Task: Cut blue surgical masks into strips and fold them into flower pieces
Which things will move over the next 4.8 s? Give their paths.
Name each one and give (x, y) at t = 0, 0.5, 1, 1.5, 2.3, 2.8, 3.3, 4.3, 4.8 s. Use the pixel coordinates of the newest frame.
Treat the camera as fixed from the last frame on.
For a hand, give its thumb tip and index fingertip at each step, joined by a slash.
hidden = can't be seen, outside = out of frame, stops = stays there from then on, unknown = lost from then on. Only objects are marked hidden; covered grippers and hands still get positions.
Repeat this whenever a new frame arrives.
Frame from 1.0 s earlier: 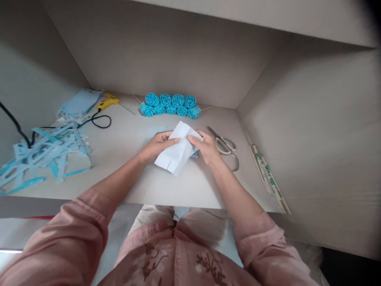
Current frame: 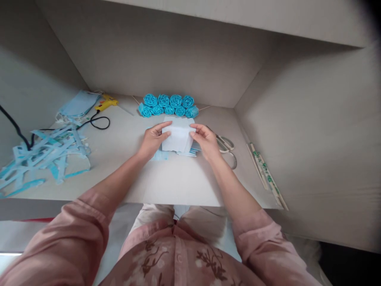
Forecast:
white and blue mask fabric sheet: (178, 136) (180, 137) (180, 134) (178, 138) (178, 138) (176, 137) (175, 156) (178, 158) (190, 138)
left hand: (172, 133)/(171, 123) (171, 133)/(171, 123) (169, 128)/(167, 130) (168, 124)/(163, 132) (167, 123)/(161, 134) (164, 121)/(162, 128) (180, 139)/(175, 141) (182, 145)/(178, 151) (180, 139)/(177, 140)
right hand: (190, 132)/(190, 126) (190, 134)/(191, 126) (193, 131)/(193, 131) (192, 130)/(191, 126) (192, 130)/(190, 126) (189, 133)/(187, 127) (180, 144)/(179, 147) (181, 141)/(183, 141) (200, 126)/(200, 126)

